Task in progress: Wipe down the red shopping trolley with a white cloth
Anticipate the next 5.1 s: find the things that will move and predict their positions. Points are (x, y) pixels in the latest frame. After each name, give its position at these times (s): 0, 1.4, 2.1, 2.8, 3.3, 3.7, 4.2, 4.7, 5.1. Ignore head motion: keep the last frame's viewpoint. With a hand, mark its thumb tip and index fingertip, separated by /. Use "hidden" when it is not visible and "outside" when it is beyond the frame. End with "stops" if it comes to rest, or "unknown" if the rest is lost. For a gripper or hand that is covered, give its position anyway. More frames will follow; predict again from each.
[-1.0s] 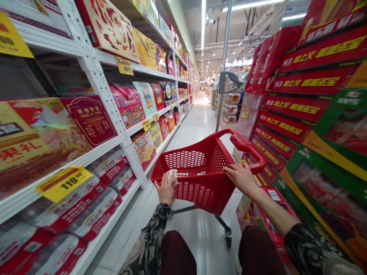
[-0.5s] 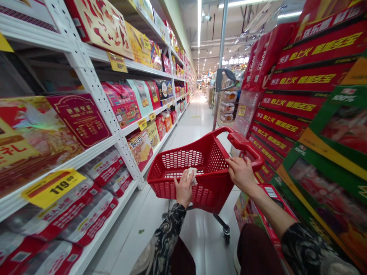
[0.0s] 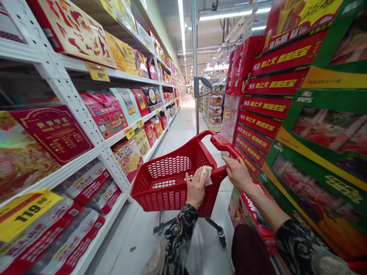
red shopping trolley: (181, 183) (173, 192) (170, 202) (170, 216) (170, 216) (163, 207) (172, 196) (181, 186) (178, 184)
white cloth: (206, 174) (188, 188) (191, 197) (209, 200) (199, 193) (220, 161) (223, 158) (223, 161) (201, 168)
left hand: (202, 182)/(207, 172) (184, 198)/(192, 188) (187, 195)/(187, 186) (208, 203)/(202, 188) (208, 198)/(203, 187) (193, 185)/(190, 179) (200, 182)/(200, 179) (201, 180)/(200, 174) (187, 189)/(191, 178)
right hand: (229, 166)/(222, 157) (230, 170)/(222, 163) (223, 174)/(217, 166) (212, 202)/(207, 192) (201, 215)/(200, 190) (226, 171)/(218, 161) (229, 166)/(220, 158) (232, 168)/(222, 161) (208, 175)/(198, 169)

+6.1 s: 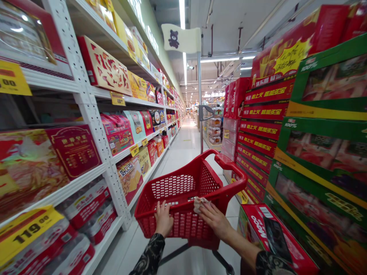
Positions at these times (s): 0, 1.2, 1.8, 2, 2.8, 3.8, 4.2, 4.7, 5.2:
red shopping trolley: (186, 202) (188, 201) (197, 194) (198, 194) (204, 192) (204, 190) (202, 188) (208, 188) (207, 188)
white cloth: (200, 205) (175, 198) (201, 186) (202, 186) (190, 206) (184, 206) (172, 209) (180, 199) (182, 214)
left hand: (167, 219)/(171, 206) (140, 231)/(149, 210) (159, 223)/(167, 204) (162, 219)/(168, 202) (189, 209)/(191, 205) (177, 216)/(176, 211) (163, 213)/(162, 206) (166, 215)/(168, 201) (167, 218)/(171, 203)
right hand: (206, 218)/(198, 214) (180, 201)/(175, 196) (202, 190)/(199, 185) (203, 189)/(200, 184) (192, 211)/(191, 205) (184, 217)/(179, 211) (176, 224)/(171, 221) (183, 212)/(177, 208) (186, 226)/(181, 222)

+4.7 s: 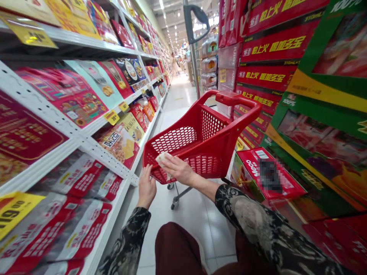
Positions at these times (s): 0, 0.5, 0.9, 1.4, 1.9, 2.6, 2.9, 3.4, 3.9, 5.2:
white cloth: (163, 161) (171, 174) (179, 174) (186, 172) (188, 155) (193, 155) (198, 169) (211, 165) (231, 132) (200, 140)
left hand: (153, 178)/(154, 165) (155, 181)/(157, 166) (165, 180)/(167, 166) (186, 171)/(190, 168) (182, 176)/(180, 167) (187, 174)/(187, 158) (190, 178)/(193, 161) (200, 178)/(203, 161) (207, 170)/(210, 153) (184, 171)/(183, 155)
right hand: (168, 173)/(161, 171) (177, 183)/(171, 181) (183, 181)/(178, 179) (187, 189)/(187, 168) (194, 166)/(185, 162) (200, 165)/(193, 160) (205, 174)/(196, 171) (218, 172)/(208, 169) (238, 147)/(230, 138) (206, 155)/(198, 148)

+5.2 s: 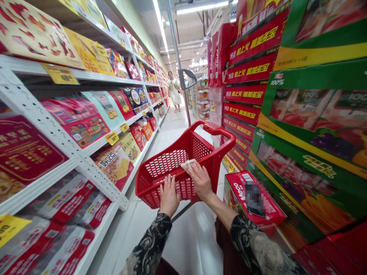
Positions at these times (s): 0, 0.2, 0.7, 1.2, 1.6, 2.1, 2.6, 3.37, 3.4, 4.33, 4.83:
white cloth: (189, 165) (184, 184) (175, 176) (171, 185) (172, 198) (162, 195) (155, 201) (178, 190) (180, 190) (203, 166) (214, 161)
left hand: (174, 193)/(174, 178) (172, 196)/(173, 180) (161, 197)/(162, 183) (156, 199)/(158, 185) (151, 205)/(153, 188) (146, 205)/(151, 187) (150, 192)/(148, 183) (169, 186)/(170, 180) (169, 186)/(170, 180) (189, 175)/(194, 169) unknown
right hand: (194, 179)/(187, 172) (188, 192)/(181, 187) (180, 186)/(174, 181) (176, 195)/(170, 190) (176, 204)/(170, 201) (168, 206)/(161, 202) (152, 212)/(147, 209) (183, 199)/(178, 195) (184, 200)/(179, 196) (205, 177)/(201, 171) unknown

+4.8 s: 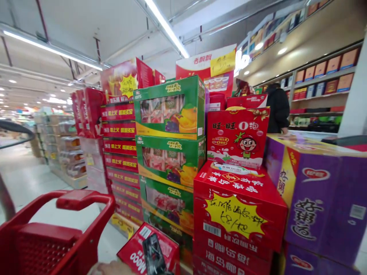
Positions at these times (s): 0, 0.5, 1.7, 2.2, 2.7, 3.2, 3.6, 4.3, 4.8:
white cloth: (80, 259) (102, 235) (64, 253) outside outside (96, 244) outside outside outside

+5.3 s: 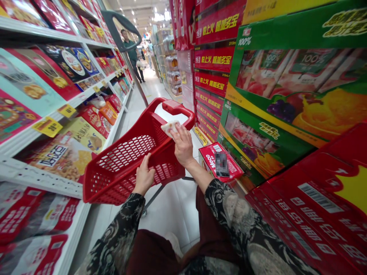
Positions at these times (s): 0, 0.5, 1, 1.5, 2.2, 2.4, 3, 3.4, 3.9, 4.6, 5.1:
white cloth: (170, 128) (154, 146) (164, 130) (156, 140) (152, 153) (161, 144) (152, 153) (144, 160) (141, 159) (141, 162) (136, 166)
left hand: (152, 167)/(151, 153) (150, 167)/(147, 153) (144, 168)/(145, 155) unknown
right hand: (177, 140)/(169, 132) (161, 154)/(154, 149) (166, 141)/(160, 133) (160, 155)/(152, 139) (166, 150)/(160, 140) (167, 150)/(161, 140) (171, 151)/(163, 139) (171, 150)/(162, 139) (163, 148)/(157, 139) (161, 156)/(153, 148) (161, 156)/(154, 147)

